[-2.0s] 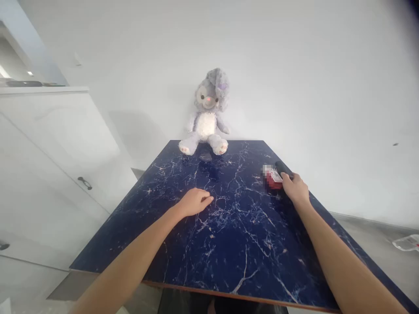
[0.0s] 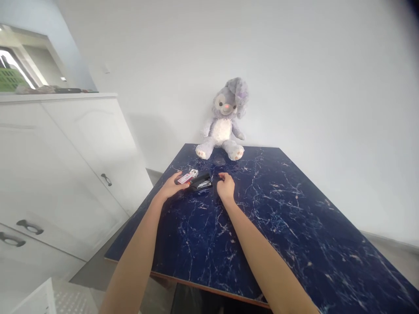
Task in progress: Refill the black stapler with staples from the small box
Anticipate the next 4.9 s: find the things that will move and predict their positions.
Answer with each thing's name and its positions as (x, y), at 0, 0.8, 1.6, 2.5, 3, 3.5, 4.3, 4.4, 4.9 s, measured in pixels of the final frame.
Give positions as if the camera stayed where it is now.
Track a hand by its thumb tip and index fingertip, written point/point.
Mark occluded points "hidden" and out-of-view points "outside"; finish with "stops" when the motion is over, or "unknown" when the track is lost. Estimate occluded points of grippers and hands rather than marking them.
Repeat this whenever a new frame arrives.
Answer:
small red and white staple box: (184, 178) (180, 176) (181, 182) (203, 179) (211, 184) stops
left hand: (188, 184)/(182, 171) (179, 176)/(177, 174) (184, 183)/(183, 184) (197, 180)/(196, 176) (205, 186)/(203, 182) (207, 185)/(205, 182) (210, 185)/(207, 183) (209, 185)/(207, 183) (209, 188)/(211, 180)

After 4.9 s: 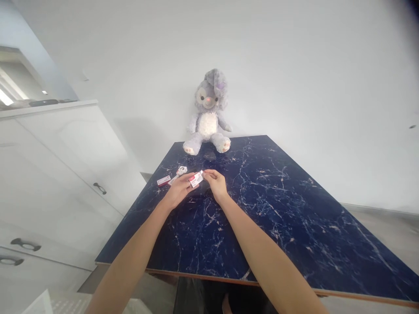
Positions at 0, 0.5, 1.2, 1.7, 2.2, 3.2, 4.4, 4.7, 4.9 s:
small red and white staple box: (196, 179) (196, 178) (190, 179) (180, 170) (172, 175) (159, 183) stops
left hand: (192, 183)/(194, 175) (190, 180)/(192, 175) (193, 185)/(191, 179) (179, 174)/(178, 169) unknown
right hand: (204, 174)/(204, 172) (205, 173)/(206, 172) (196, 180)/(193, 176) (195, 185)/(190, 177) (205, 181)/(207, 173) (205, 179)/(207, 170) (198, 185)/(198, 171) stops

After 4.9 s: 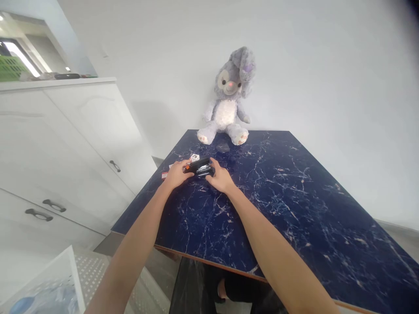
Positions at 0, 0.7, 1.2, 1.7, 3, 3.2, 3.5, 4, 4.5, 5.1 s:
small red and white staple box: (165, 175) (165, 175) (165, 175) (185, 167) (183, 168) (186, 169) (186, 169) (184, 168) (188, 169) hidden
left hand: (193, 174)/(192, 161) (192, 174)/(191, 161) (196, 175)/(192, 161) (185, 170)/(186, 165) (184, 170)/(180, 168) (187, 173)/(186, 173) (187, 173)/(188, 171) (187, 167)/(184, 166) (186, 167)/(187, 167) (191, 173)/(192, 163)
right hand: (208, 176)/(210, 158) (208, 177)/(210, 158) (207, 178)/(209, 158) (210, 175)/(207, 165) (205, 177)/(205, 163) (205, 177)/(204, 164) (205, 177)/(204, 165) (205, 177)/(205, 166) (207, 175)/(205, 163) (208, 167)/(207, 163)

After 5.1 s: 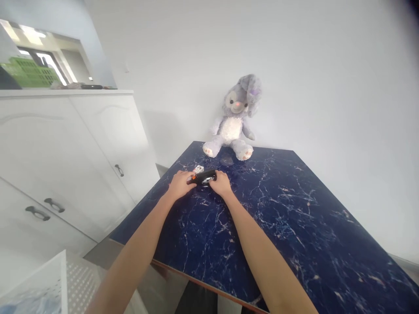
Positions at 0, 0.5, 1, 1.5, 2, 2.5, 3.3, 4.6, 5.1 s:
black stapler with orange button: (203, 178) (204, 178) (204, 178) (203, 178) (208, 175) (231, 209) (242, 198) (241, 199) (247, 197)
small red and white staple box: hidden (181, 176) (184, 177) (187, 179) (190, 180) (208, 218) (211, 215) stops
small red and white staple box: hidden hidden hidden hidden hidden hidden (214, 194) (208, 186) (212, 201)
larger white and red box with stapler picture: (198, 169) (198, 169) (197, 171) (197, 170) (204, 169) (231, 196) (237, 189) stops
left hand: (195, 185)/(196, 175) (183, 178)/(180, 165) (187, 178)/(190, 174) (187, 175)/(187, 169) (199, 170)/(205, 167) (222, 195)/(229, 193) (224, 202)/(227, 197) (211, 190)/(212, 177) (208, 219)/(215, 210)
right hand: (212, 180)/(211, 176) (212, 182)/(213, 180) (211, 183)/(213, 179) (215, 180)/(215, 177) (218, 179)/(219, 169) (240, 209)/(234, 203) (253, 211)/(249, 196) (248, 212)/(240, 207) (245, 214)/(237, 212)

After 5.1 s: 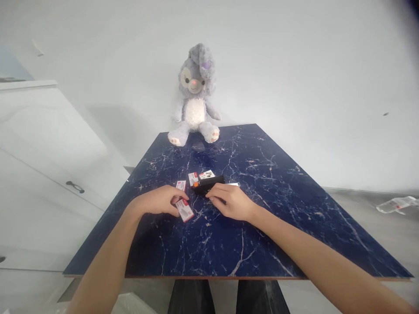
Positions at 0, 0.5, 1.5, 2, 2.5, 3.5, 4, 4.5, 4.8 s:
small red and white staple box: (185, 209) (205, 195) (201, 190) (194, 183) (196, 184) (199, 185) (201, 188) (202, 185) (202, 179)
left hand: (180, 214)/(188, 202) (198, 199)/(204, 191) (194, 190)/(199, 186) (186, 181)/(190, 179) (189, 184)/(192, 180) (193, 184)/(195, 180) (194, 188)/(197, 182) (196, 186)/(198, 181) (192, 183)/(194, 177)
right hand: (214, 198)/(206, 198) (209, 204)/(207, 191) (211, 201)/(212, 188) (217, 192)/(214, 179) (217, 191)/(212, 183) (219, 191)/(215, 189) (219, 186)/(217, 189) (221, 183)/(218, 185) (246, 165)/(241, 162)

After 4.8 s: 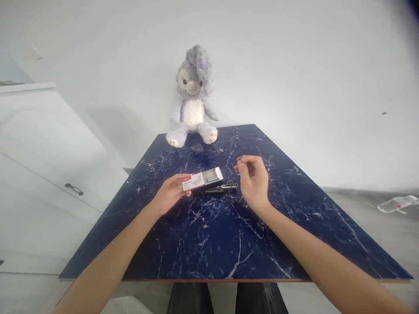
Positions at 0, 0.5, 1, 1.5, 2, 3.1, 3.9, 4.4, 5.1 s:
black stapler with orange button: (215, 188) (215, 188) (215, 188) (215, 188) (201, 190) (198, 188) (199, 187) (198, 186) (207, 187)
small red and white staple box: (198, 181) (202, 182) (198, 187) (208, 210) stops
silver strip of staples: hidden hidden hidden (234, 169) (229, 173) (224, 187) (223, 186) hidden hidden
left hand: (188, 185)/(190, 179) (189, 191)/(195, 178) (191, 192)/(195, 185) (192, 190)/(195, 186) (194, 193)/(197, 181) (190, 193)/(192, 180) (190, 196)/(195, 184) (190, 197)/(195, 183) (206, 202)/(207, 187)
right hand: (241, 166)/(237, 164) (218, 179)/(214, 177) (214, 186)/(211, 180) (233, 169)/(233, 164) (226, 177)/(227, 172) (224, 188)/(223, 187) (232, 169)/(230, 174) (220, 191)/(214, 170) (216, 183)/(216, 167)

